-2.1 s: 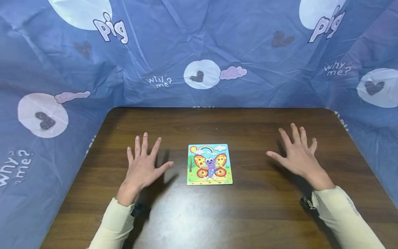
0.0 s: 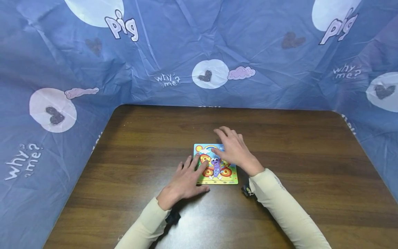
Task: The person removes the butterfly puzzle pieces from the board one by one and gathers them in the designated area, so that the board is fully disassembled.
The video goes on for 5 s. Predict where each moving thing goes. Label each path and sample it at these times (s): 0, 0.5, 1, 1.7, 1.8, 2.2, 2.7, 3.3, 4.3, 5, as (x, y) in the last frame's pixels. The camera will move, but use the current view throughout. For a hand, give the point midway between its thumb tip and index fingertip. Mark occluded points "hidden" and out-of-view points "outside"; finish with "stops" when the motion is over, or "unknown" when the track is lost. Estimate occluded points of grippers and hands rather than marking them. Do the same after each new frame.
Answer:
right hand: (211, 139) (205, 141) (200, 144) (198, 147) (197, 147) (195, 147) (193, 149) (193, 147) (196, 146) (199, 145)

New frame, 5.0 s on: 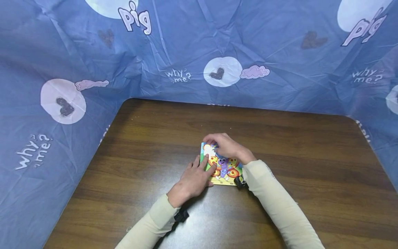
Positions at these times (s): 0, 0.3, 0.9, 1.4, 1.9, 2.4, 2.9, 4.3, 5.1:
puzzle piece with yellow sun: (209, 149) (209, 149) (210, 149) (219, 146) (237, 144) (249, 148) (257, 151) stops
right hand: (207, 144) (206, 144) (210, 145) (218, 143) (235, 142) (248, 144) (255, 147) (256, 146) (245, 140)

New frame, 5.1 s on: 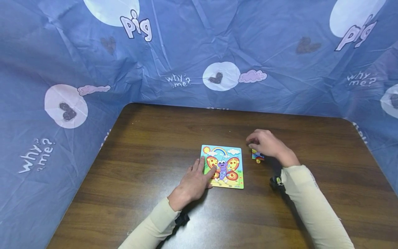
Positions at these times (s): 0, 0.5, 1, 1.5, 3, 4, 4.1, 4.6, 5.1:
right hand: (244, 142) (229, 144) (217, 147) (212, 153) (213, 158) (213, 156) stops

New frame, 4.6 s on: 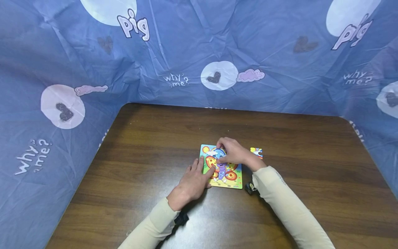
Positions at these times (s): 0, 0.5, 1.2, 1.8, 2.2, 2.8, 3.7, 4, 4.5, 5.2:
puzzle piece with rainbow: (220, 153) (221, 152) (228, 152) (249, 150) (263, 149) (278, 151) (277, 155) stops
right hand: (214, 154) (214, 153) (221, 153) (240, 150) (253, 149) (268, 152) stops

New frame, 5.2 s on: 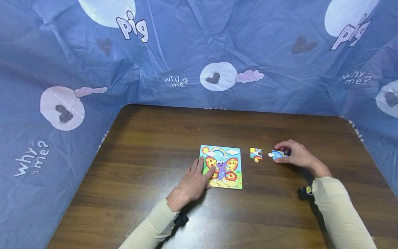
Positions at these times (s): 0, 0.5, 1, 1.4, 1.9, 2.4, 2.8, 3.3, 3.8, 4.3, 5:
right hand: (269, 154) (263, 140) (240, 142) (227, 150) (222, 155) (222, 156) stops

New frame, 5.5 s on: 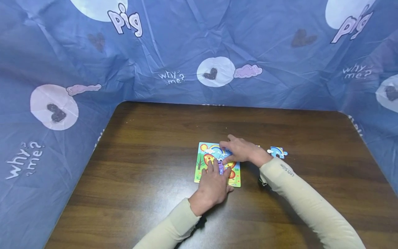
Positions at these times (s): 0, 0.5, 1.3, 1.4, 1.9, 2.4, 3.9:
puzzle piece with cloud and wing tip: (229, 153) (228, 152) (229, 151) (230, 151) (231, 151) (234, 150) (292, 150)
right hand: (220, 156) (220, 156) (222, 155) (223, 154) (223, 153) (226, 151) (282, 151)

